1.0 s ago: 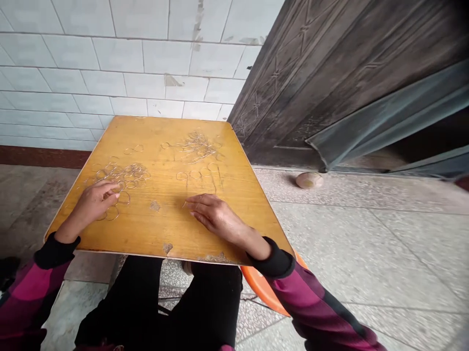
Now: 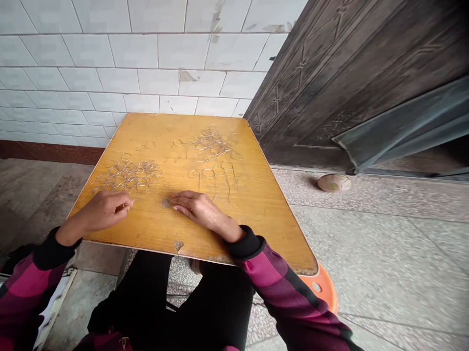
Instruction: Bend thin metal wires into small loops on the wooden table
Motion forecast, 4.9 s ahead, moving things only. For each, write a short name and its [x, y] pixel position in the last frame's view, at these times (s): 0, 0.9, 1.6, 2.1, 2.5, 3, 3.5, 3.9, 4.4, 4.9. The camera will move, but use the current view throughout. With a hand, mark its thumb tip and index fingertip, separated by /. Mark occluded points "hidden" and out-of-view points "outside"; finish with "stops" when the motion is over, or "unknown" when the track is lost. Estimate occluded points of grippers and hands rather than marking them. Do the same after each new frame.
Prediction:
thin metal wire: [141, 199] [183, 180] [182, 188] [186, 196] [183, 193] [181, 186] [179, 183] [176, 182] [170, 180] [189, 205]
right hand: [175, 207]/[169, 204] [189, 183]/[186, 188] [188, 183]/[186, 190] [184, 197]/[191, 202] [190, 184]/[184, 197] [184, 190]/[180, 188] [188, 190]/[185, 194] [191, 197]/[187, 199] [194, 202]/[191, 204] [180, 194]/[181, 204]

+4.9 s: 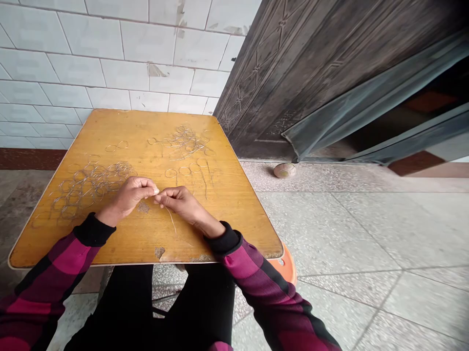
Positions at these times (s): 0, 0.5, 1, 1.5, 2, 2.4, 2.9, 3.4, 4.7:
thin metal wire: [167, 208] [162, 199] [155, 196] [157, 195] [156, 185] [159, 193] [159, 201] [159, 202] [165, 200]
left hand: [156, 192]/[155, 197] [157, 188]/[154, 193] [158, 183]/[154, 189] [159, 180]/[156, 188] [147, 173]/[147, 178] [151, 177]/[149, 183] [153, 179]/[152, 186] [157, 184]/[155, 191] [158, 183]/[157, 187]
right hand: [156, 197]/[159, 207] [159, 194]/[164, 205] [154, 197]/[159, 209] [156, 194]/[158, 207] [155, 195]/[160, 204] [160, 187]/[157, 189] [161, 190]/[158, 192] [166, 196]/[165, 198] [166, 178]/[167, 187]

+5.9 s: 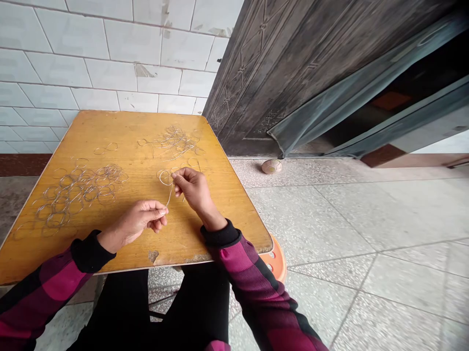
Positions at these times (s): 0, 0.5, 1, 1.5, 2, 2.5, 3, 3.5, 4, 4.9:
thin metal wire: [171, 190] [185, 187] [162, 194] [160, 202] [161, 204] [155, 205] [156, 206] hidden hidden hidden
bunch of looped wire stems: [187, 170] [187, 170] [187, 170] [187, 170] [187, 170] [184, 181] [169, 186] [172, 176] [169, 145] hidden
left hand: [168, 211]/[164, 218] [169, 230]/[164, 235] [142, 185]/[142, 190] [143, 190]/[145, 192] [157, 211]/[161, 202] [156, 179]/[158, 185] [148, 200]/[148, 203] [174, 196]/[176, 191] [146, 167]/[146, 164] [120, 184]/[124, 182]
right hand: [170, 172]/[175, 181] [181, 170]/[189, 177] [162, 185]/[166, 192] [190, 186]/[187, 183] [204, 192]/[203, 189] [195, 179]/[193, 179] [167, 197]/[171, 187] [172, 183]/[174, 176] [171, 154]/[170, 152] [156, 172]/[155, 172]

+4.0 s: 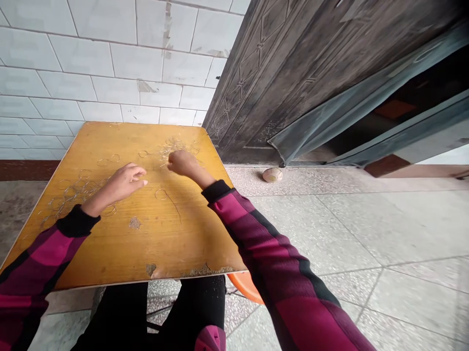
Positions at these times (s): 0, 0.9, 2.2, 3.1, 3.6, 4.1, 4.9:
tangled cluster of wire rings: [103, 183] [110, 186] [119, 199] [119, 199] [117, 203] stops
left hand: [146, 181]/[146, 177] [120, 195]/[124, 193] [127, 203]/[129, 191] [128, 203]/[132, 206] [131, 206]/[132, 204] [130, 206]/[134, 205] [136, 210]/[139, 212]
right hand: [171, 166]/[170, 163] [155, 184]/[154, 184] [141, 198]/[144, 202] [134, 204]/[133, 206] [128, 216]/[127, 219] [134, 203]/[139, 206] [139, 202]/[136, 204]

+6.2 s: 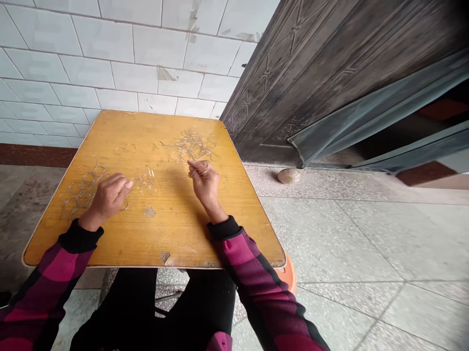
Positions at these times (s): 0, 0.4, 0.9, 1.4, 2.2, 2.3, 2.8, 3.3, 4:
thin metal wire: [199, 167] [177, 182] [164, 185] [165, 196] [158, 205] [158, 205] [150, 191] [147, 191] [140, 192]
tangled cluster of wire rings: [140, 182] [121, 188] [119, 168] stops
left hand: [131, 184]/[125, 194] [125, 175]/[122, 171] [156, 196]/[158, 186] [159, 203]/[161, 194] [153, 205]/[153, 202] [154, 205]/[153, 205] [148, 191]/[145, 196] [144, 185]/[141, 191] [135, 178]/[131, 181]
right hand: [191, 167]/[184, 162] [180, 185]/[174, 189] [174, 197]/[165, 199] [170, 204]/[161, 203] [159, 211]/[156, 209] [157, 209]/[156, 208] [156, 205]/[149, 200] [155, 199]/[153, 202] [145, 207]/[146, 216]

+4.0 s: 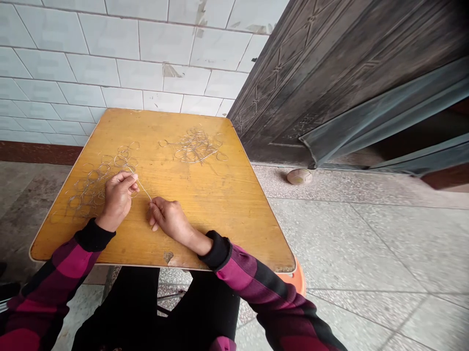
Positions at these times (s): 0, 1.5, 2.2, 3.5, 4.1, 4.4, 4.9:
thin metal wire: [144, 190] [164, 195] [166, 203] [172, 207] stops
left hand: [139, 176]/[135, 179] [160, 190]/[159, 193] [154, 187]/[149, 198] [157, 192]/[159, 190] [160, 190]/[153, 199] [160, 188]/[154, 198] [158, 187]/[162, 185]
right hand: [149, 206]/[150, 215] [158, 198]/[158, 198] [159, 201]/[161, 205] [164, 196]/[166, 201] [162, 197]/[165, 201] [162, 194]/[165, 199] [164, 192]/[166, 196]

